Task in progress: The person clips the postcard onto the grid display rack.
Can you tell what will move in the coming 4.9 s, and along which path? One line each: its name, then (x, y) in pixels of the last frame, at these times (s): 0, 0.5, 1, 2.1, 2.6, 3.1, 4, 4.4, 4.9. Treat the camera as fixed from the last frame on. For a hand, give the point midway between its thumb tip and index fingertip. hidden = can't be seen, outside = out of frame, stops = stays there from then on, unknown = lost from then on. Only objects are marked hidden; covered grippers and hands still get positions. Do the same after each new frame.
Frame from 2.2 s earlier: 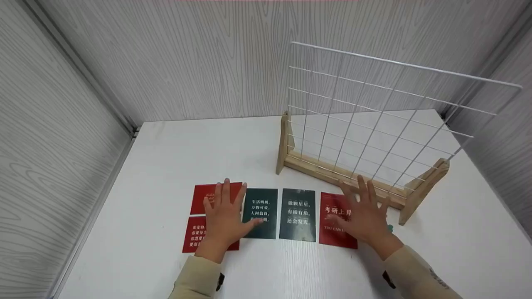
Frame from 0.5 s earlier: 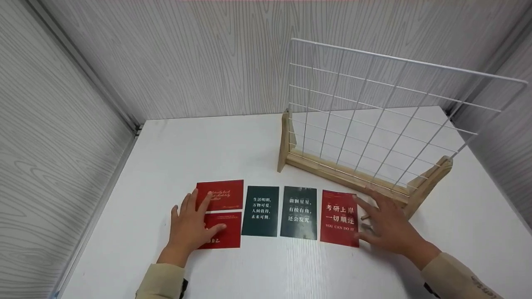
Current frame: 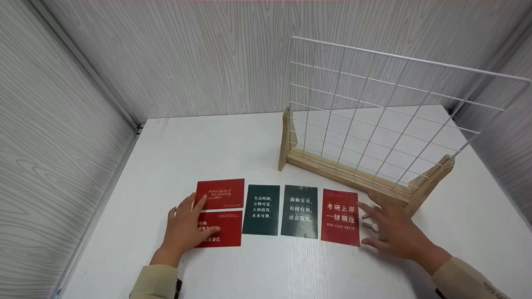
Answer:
red landscape postcard with Chinese text: (215, 229) (215, 229) (215, 229) (215, 229) (215, 229) (212, 231) (211, 232) (207, 231) (213, 219)
wooden clip with orange heart: hidden hidden hidden (383, 242) (383, 242) (380, 239) (366, 224) (359, 216) (355, 208)
left hand: (208, 209) (201, 211) (198, 212) (194, 216) (193, 217) (195, 217) (188, 217) (181, 214) (185, 203)
right hand: (355, 218) (362, 225) (369, 229) (378, 238) (377, 237) (374, 236) (361, 221) (355, 215) (350, 207)

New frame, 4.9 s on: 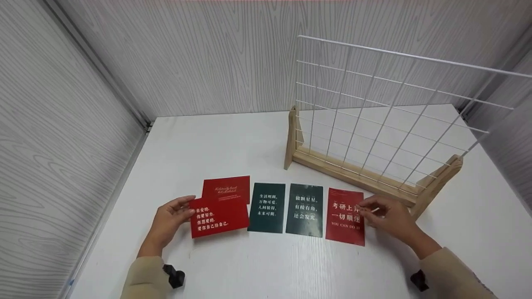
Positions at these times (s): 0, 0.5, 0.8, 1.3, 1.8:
red landscape postcard with Chinese text: (219, 215) (232, 202) (244, 195) (258, 185) (275, 175)
wooden clip with orange heart: (361, 208) (361, 199) (359, 195) (357, 190) (361, 178)
left hand: (192, 199) (206, 187) (216, 179) (231, 167) (248, 156)
right hand: (355, 206) (353, 196) (352, 192) (355, 182) (358, 175)

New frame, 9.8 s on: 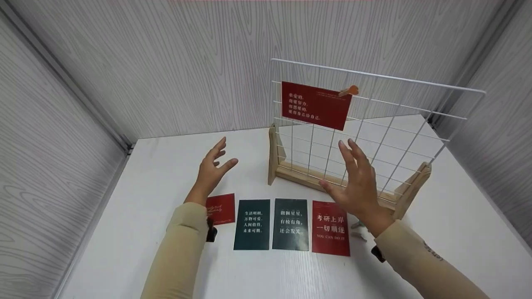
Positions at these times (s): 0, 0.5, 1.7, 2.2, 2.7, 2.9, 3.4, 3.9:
left hand: (229, 144) (219, 166) (195, 202) (195, 206) (195, 206) (194, 205) stops
right hand: (326, 159) (328, 178) (350, 211) (357, 220) (364, 224) (366, 226) (373, 228) (373, 229)

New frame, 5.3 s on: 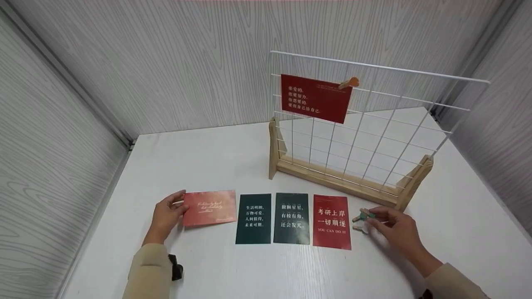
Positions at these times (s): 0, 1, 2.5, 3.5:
red postcard with cursive English script: (209, 208) (216, 193) (284, 169) (325, 150)
wooden clip with green heart: (368, 213) (363, 199) (364, 160) (374, 131)
left hand: (184, 195) (189, 180) (254, 152) (292, 128)
right hand: (365, 212) (361, 195) (363, 152) (374, 126)

